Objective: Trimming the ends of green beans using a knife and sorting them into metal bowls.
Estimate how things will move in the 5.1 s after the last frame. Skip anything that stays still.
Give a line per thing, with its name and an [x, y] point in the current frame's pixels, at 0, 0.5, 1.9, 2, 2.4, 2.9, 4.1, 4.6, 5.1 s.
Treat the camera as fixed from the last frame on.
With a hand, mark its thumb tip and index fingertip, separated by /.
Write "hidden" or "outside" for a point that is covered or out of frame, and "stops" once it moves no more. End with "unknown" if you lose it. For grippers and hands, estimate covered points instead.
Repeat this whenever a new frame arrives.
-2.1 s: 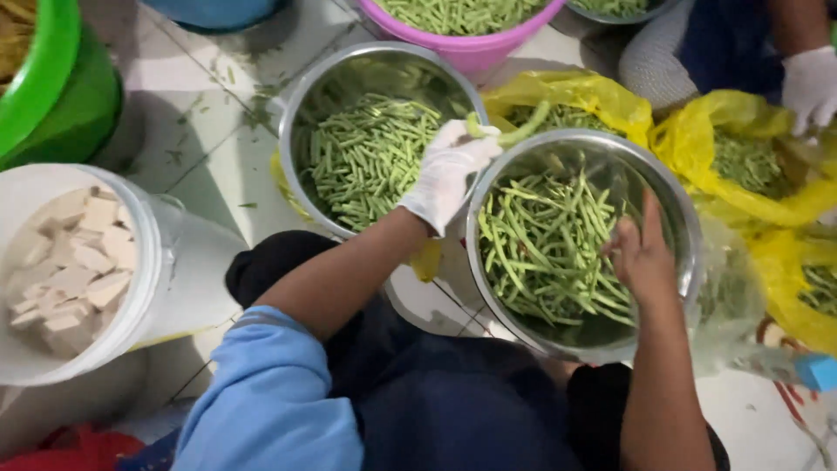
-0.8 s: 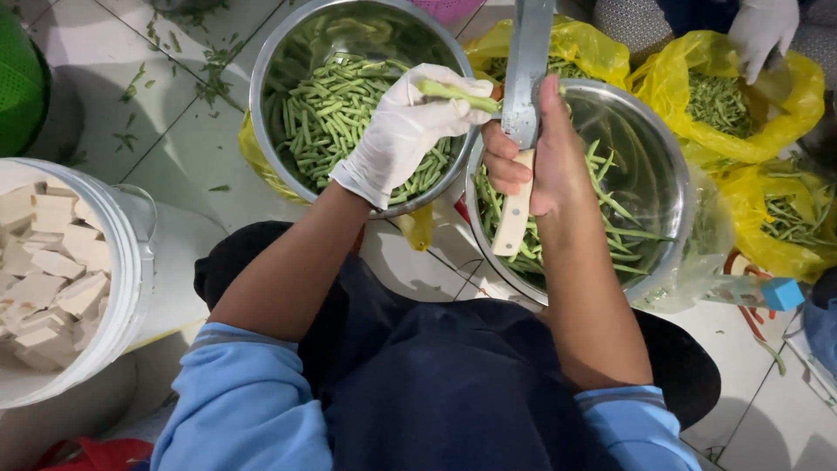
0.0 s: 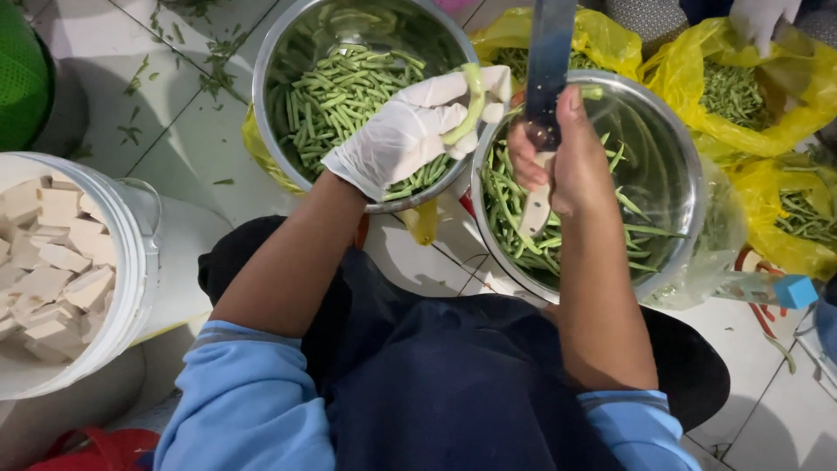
knife with cream handle: [543, 111] [595, 106] [550, 120] [557, 117] [538, 124] [551, 129] [645, 163] [636, 184] [642, 182]
green bean: [473, 107] [421, 73] [461, 89] [462, 88] [478, 93] [443, 61] [600, 179] hidden hidden
left hand: [473, 113]/[505, 80] [414, 74]/[442, 47] [498, 110]/[482, 109] [500, 111]/[483, 110] [501, 109]/[506, 95] [460, 57]/[467, 70] [621, 165]/[627, 167] [615, 176]/[628, 156] [609, 184]/[618, 165]
right hand: [574, 86]/[523, 128] [639, 65]/[578, 98] [570, 97]/[529, 104] [566, 90]/[538, 105] [545, 99]/[518, 114] [540, 112]/[518, 127] [659, 197]/[676, 153] [623, 203]/[694, 155] [634, 193]/[694, 154]

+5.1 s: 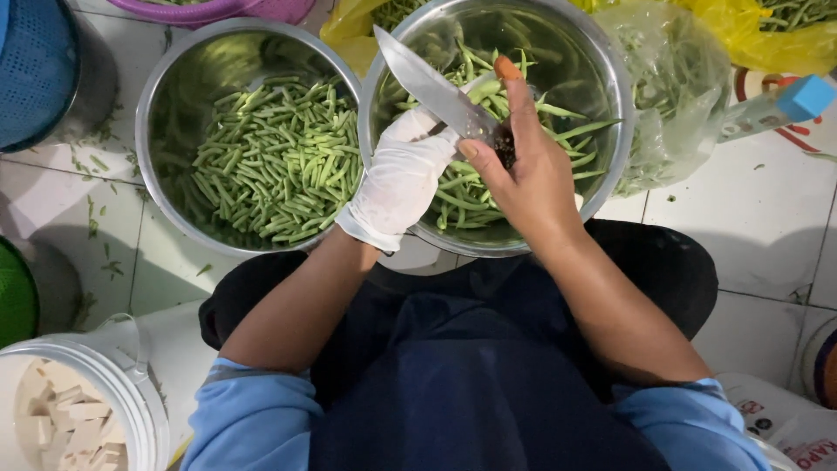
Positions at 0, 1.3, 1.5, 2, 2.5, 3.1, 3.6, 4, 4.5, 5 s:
knife with cream handle: [473, 123] [488, 121] [451, 130] [523, 99] [448, 146] [473, 117] [446, 144] [442, 147] [502, 85] [586, 83]
green bean: hidden [446, 125] [446, 152] [446, 137] [441, 166] [459, 147] [463, 130] [460, 132] [455, 134] hidden
left hand: [465, 130]/[470, 103] [446, 134]/[452, 107] [443, 138]/[444, 126] [441, 144]/[457, 121] [436, 146]/[441, 134] [456, 163]/[466, 141] [452, 181]/[450, 156] [443, 178]/[433, 158] [459, 154]/[461, 126] [368, 132]/[347, 100]
right hand: [471, 139]/[509, 66] [487, 133]/[480, 88] [459, 150]/[461, 105] [528, 91]/[506, 75] [455, 169]/[459, 119] [489, 141]/[475, 133] [450, 166]/[474, 118] [441, 161]/[455, 99] [497, 101]/[491, 92] [581, 100]/[589, 65]

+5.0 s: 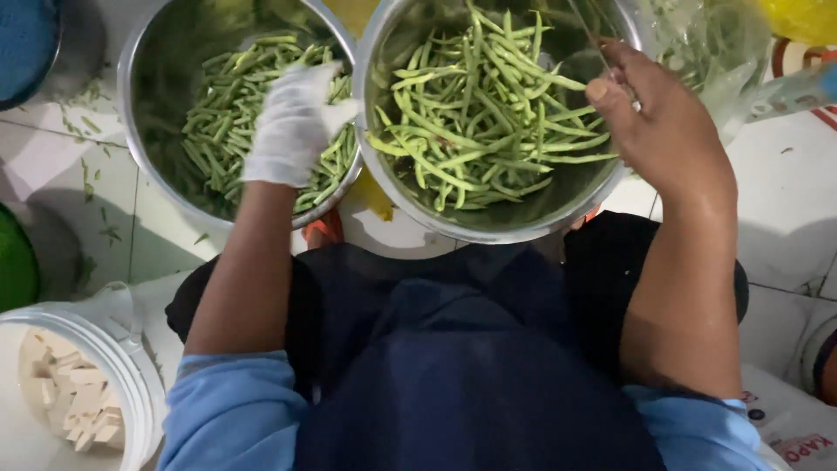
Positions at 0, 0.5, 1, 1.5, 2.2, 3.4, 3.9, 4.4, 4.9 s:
knife with cream handle: [604, 59] [602, 53] [525, 80] [533, 60] [552, 40] [202, 99] [115, 144] [251, 105] [621, 44]
green bean: hidden hidden [467, 161] [416, 63] [388, 61] [207, 159] [172, 172] hidden hidden
left hand: [361, 105]/[339, 68] [486, 39]/[472, 44] [489, 142]/[498, 117] [428, 66]/[429, 33] [391, 55]/[399, 0] [203, 176]/[232, 178] [183, 150]/[205, 173] [207, 147]/[201, 123] [480, 48]/[477, 39]
right hand: [597, 81]/[609, 37] [621, 83]/[614, 54] [540, 107]/[539, 70] [549, 102]/[543, 39] [557, 83]/[561, 43] [200, 110]/[232, 104] [127, 179]/[153, 119] [199, 63]/[213, 71] outside

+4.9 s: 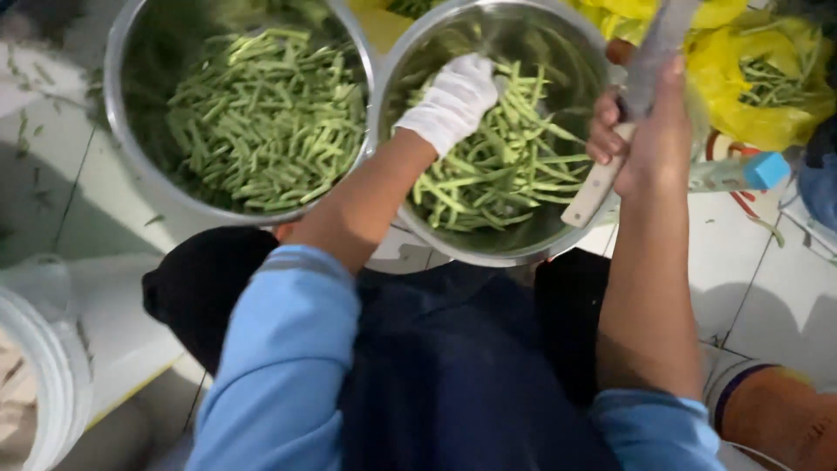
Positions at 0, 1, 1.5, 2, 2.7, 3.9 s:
knife with cream handle: [637, 98] [568, 103] [542, 96] [571, 72] [392, 70] [550, 78]
green bean: hidden [505, 152] [429, 52] [463, 42] [375, 95] hidden
left hand: [489, 81]/[487, 72] [502, 171]/[501, 141] [467, 59]/[452, 53] [473, 64]/[485, 38] [361, 109]/[361, 97] [364, 71]/[360, 39]
right hand: [681, 56]/[605, 44] [589, 115]/[563, 102] [559, 119]/[533, 76] [577, 96]/[539, 96] [392, 88]/[399, 75] [581, 14]/[512, 40]

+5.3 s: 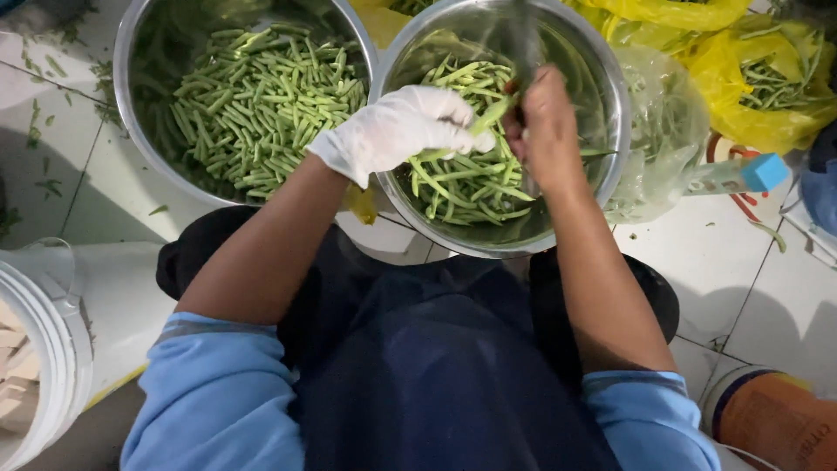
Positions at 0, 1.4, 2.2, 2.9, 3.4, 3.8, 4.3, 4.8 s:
knife with cream handle: [526, 72] [589, 73] [405, 117] [531, 111] [572, 102] [714, 92] [566, 83] [592, 60]
green bean: [479, 124] [481, 57] [312, 72] hidden hidden hidden hidden hidden
green bean: hidden hidden hidden hidden [511, 98] [435, 15] [484, 60] [474, 41]
left hand: [484, 147]/[474, 143] [492, 71]/[504, 17] [285, 72]/[312, 35] [508, 115]/[494, 117] [523, 87]/[532, 65] outside [456, 35]/outside [451, 42]/[450, 19]
right hand: [542, 85]/[515, 94] [600, 54]/[634, 3] [369, 38]/[382, 97] [545, 133]/[542, 92] [604, 80]/[555, 87] [742, 75]/[721, 55] [578, 102]/[551, 97] [593, 74]/[600, 24]

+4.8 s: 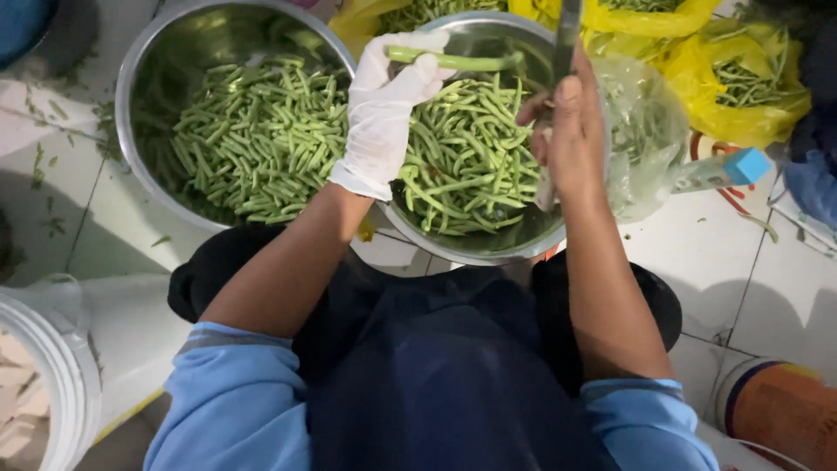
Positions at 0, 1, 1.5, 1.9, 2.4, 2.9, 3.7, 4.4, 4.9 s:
knife with cream handle: [562, 72] [580, 145] [538, 114] [556, 119] [562, 134] [536, 92] [579, 92] [530, 102] [462, 97]
green bean: hidden hidden [466, 161] [473, 162] [487, 152] [436, 63] [479, 113] [445, 128] [373, 125]
left hand: [430, 64]/[428, 43] [470, 185]/[464, 171] [490, 146]/[497, 140] [484, 167]/[503, 164] [487, 158]/[494, 149] [436, 64]/[441, 38] [478, 112]/[507, 93] [457, 139]/[463, 120] [390, 126]/[387, 122]
right hand: [563, 85]/[568, 38] [607, 88]/[569, 121] [557, 137]/[550, 97] [584, 104]/[547, 114] [598, 105]/[533, 141] [548, 115]/[565, 67] [605, 110]/[560, 111] [536, 122]/[531, 75] [475, 123]/[473, 112]

